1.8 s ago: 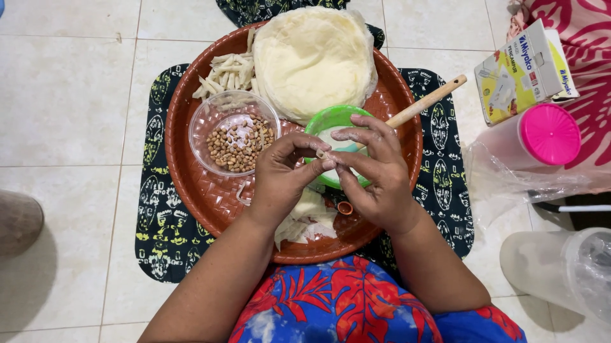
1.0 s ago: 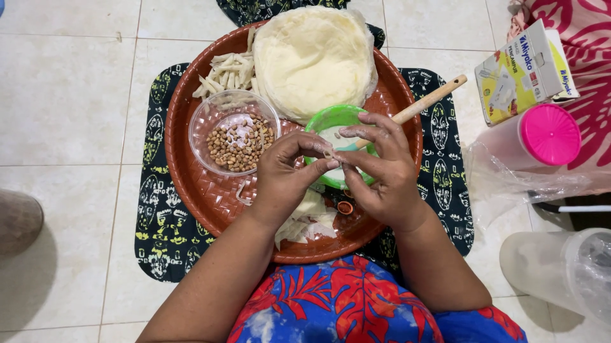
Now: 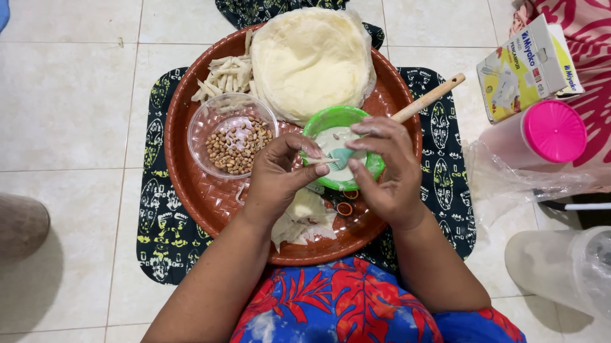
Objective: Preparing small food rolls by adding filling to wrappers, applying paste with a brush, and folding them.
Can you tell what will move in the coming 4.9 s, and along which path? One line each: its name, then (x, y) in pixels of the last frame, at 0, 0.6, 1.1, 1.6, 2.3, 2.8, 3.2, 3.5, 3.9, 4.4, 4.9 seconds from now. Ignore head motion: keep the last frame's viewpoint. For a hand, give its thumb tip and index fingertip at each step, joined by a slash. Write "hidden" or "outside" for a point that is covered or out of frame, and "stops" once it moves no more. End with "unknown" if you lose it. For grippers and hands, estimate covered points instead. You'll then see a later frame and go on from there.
small pastry roll: (320, 161) (326, 159) (257, 112) (204, 75) hidden hidden hidden hidden hidden hidden hidden
small pastry wrapper piece: hidden hidden hidden hidden hidden (292, 207) (304, 200) (303, 199) (302, 198) (281, 194) (172, 166)
left hand: (329, 169)/(314, 159) (327, 163)/(322, 152) (267, 125)/(259, 112) (195, 78)/(197, 68) (234, 129)/(233, 113) (261, 186)/(264, 174) (296, 207)/(294, 187) (297, 211)/(294, 190) (292, 212)/(293, 193) (270, 201)/(267, 189) (158, 172)/(158, 164)
right hand: (350, 159)/(348, 146) (330, 165)/(333, 155) (343, 159)/(345, 134) (353, 164)/(352, 147) (302, 221)/(296, 204) (312, 212)/(302, 203) (320, 201)/(315, 193) (315, 203)/(315, 197) (321, 205)/(320, 199) (305, 187)/(293, 171) (247, 124)/(236, 126)

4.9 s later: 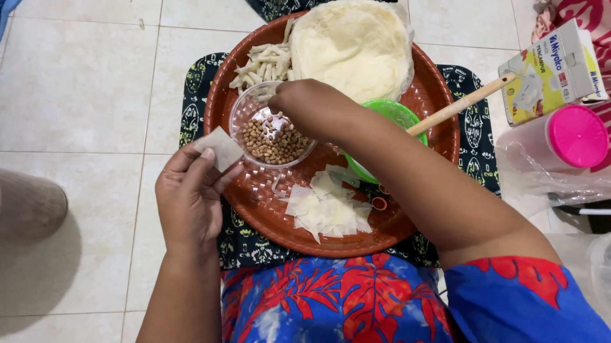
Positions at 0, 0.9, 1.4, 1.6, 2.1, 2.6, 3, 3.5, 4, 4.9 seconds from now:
small pastry wrapper piece: (220, 149) (291, 161) (342, 164) (345, 167) (351, 169) (358, 174) (362, 175) (356, 170) (363, 173) (365, 180)
left hand: (206, 154)/(206, 145) (289, 165)/(290, 139) (333, 167)/(338, 142) (336, 170)/(339, 145) (345, 171)/(344, 143) (352, 172)/(360, 145) (359, 197)/(360, 145) (356, 186)/(353, 142) (356, 187)/(356, 146) (358, 185)/(371, 137)
right hand: (291, 110)/(279, 111) (312, 162)/(313, 167) (361, 168)/(354, 174) (362, 168)/(363, 175) (367, 184)/(369, 179) (372, 178)/(375, 183) (374, 182)/(380, 181) (368, 179)/(366, 175) (379, 184)/(380, 187) (380, 178)/(384, 181)

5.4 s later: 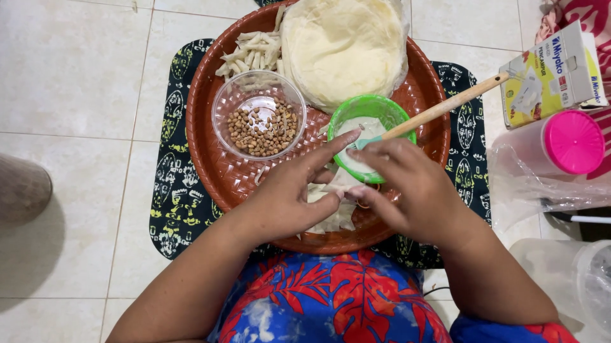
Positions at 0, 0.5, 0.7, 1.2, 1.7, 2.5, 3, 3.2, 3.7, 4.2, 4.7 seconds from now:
silicone brush with wooden handle: (431, 113) (431, 113) (431, 113) (431, 113) (431, 113) (526, 154) (539, 156) (540, 162) (534, 159) (534, 157) (452, 115)
small pastry wrapper piece: (342, 184) (337, 185) (341, 165) (357, 143) (353, 131) (359, 140) (359, 142) (357, 141) (356, 141) (354, 140) (361, 142)
left hand: (327, 202)/(352, 137) (333, 193)/(352, 128) (346, 179)/(347, 133) (358, 153)/(355, 143) (351, 136)/(339, 131) (354, 146)/(352, 140) (353, 150)/(353, 141) (351, 150)/(350, 142) (351, 149)/(348, 139) (349, 149)/(348, 140) (358, 149)/(353, 143)
right hand: (360, 189)/(353, 151) (353, 188)/(350, 182) (355, 172)/(356, 166) (372, 157)/(373, 146) (446, 109)/(467, 93) (519, 157)/(564, 140) (518, 156)/(560, 142) (524, 165)/(567, 150) (519, 160)/(564, 146) (513, 157)/(562, 144) (453, 106)/(475, 88)

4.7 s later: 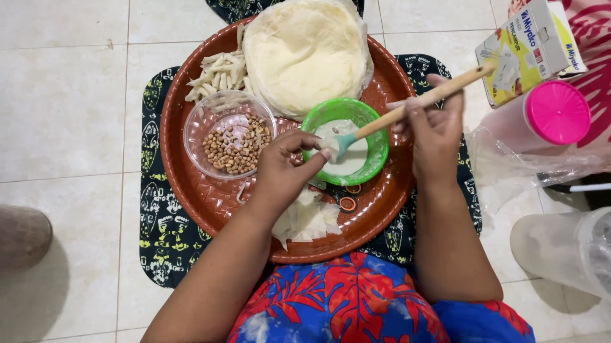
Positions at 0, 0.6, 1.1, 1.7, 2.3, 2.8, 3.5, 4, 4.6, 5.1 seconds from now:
small pastry wrapper piece: (328, 148) (331, 146) (332, 149) (333, 150) (328, 153) (328, 156) (316, 156) (309, 146) (211, 58) hidden
left hand: (327, 155)/(321, 149) (332, 154)/(326, 146) (333, 158)/(326, 152) (331, 159)/(325, 153) (332, 161)/(327, 154) (332, 167)/(322, 159) (333, 168)/(321, 152) (324, 160)/(311, 152) (219, 70)/(204, 63) (193, 52)/(188, 50)
right hand: (411, 99)/(430, 78) (441, 115)/(482, 96) (349, 141)/(340, 141) (345, 148)/(346, 146) (337, 158)/(339, 160) (336, 162)/(338, 166) (334, 166)/(324, 158) (330, 162)/(318, 157) (352, 156)/(341, 149) (351, 159)/(341, 149)

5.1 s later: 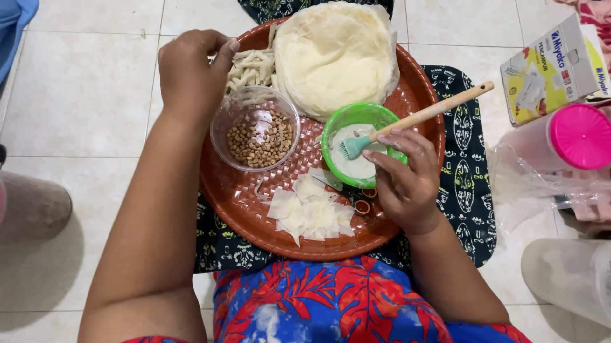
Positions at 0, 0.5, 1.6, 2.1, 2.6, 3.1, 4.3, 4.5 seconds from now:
small pastry wrapper piece: hidden hidden (310, 196) (311, 195) (303, 180) (331, 174) (343, 182) (346, 184)
left hand: (232, 45)/(227, 43) (299, 160)/(295, 172) (306, 196)/(308, 184) (305, 195)/(307, 185) (292, 178)/(296, 169) (321, 174)/(323, 157) (342, 189)/(340, 162) (348, 198)/(345, 164)
right hand: (376, 163)/(368, 152) (342, 215)/(319, 203) (309, 147)/(299, 135) (264, 119)/(263, 117) (285, 123)/(285, 119) (339, 178)/(342, 184) (353, 185)/(354, 189) (355, 189)/(360, 190)

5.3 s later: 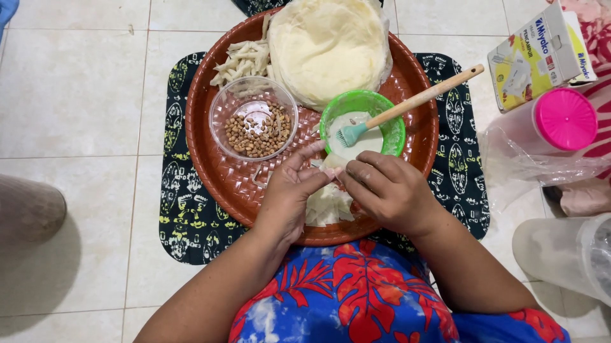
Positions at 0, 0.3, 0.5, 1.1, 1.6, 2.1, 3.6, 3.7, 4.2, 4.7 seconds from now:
silicone brush with wooden handle: (411, 103) (411, 103) (411, 103) (411, 103) (411, 103) (411, 103) (411, 103) (420, 106) (501, 133) (501, 151)
small pastry wrapper piece: (334, 166) (336, 166) (338, 166) (338, 167) (340, 179) (343, 186) (333, 132) (335, 131) (343, 131) (351, 138)
left hand: (334, 174)/(324, 145) (330, 177)/(325, 141) (329, 180)/(328, 140) (331, 177)/(328, 137) (337, 187)/(336, 143) (342, 191)/(344, 152) (336, 139)/(328, 132) (337, 138)/(328, 130) (338, 141)/(337, 131) (348, 147)/(348, 136)
right hand: (346, 178)/(344, 175) (352, 175)/(346, 176) (353, 172)/(349, 175) (348, 174)/(347, 169) (354, 180)/(350, 168) (358, 187)/(355, 181) (431, 103)/(444, 87) (422, 106)/(436, 85) (477, 141)/(519, 120) (473, 159)/(521, 143)

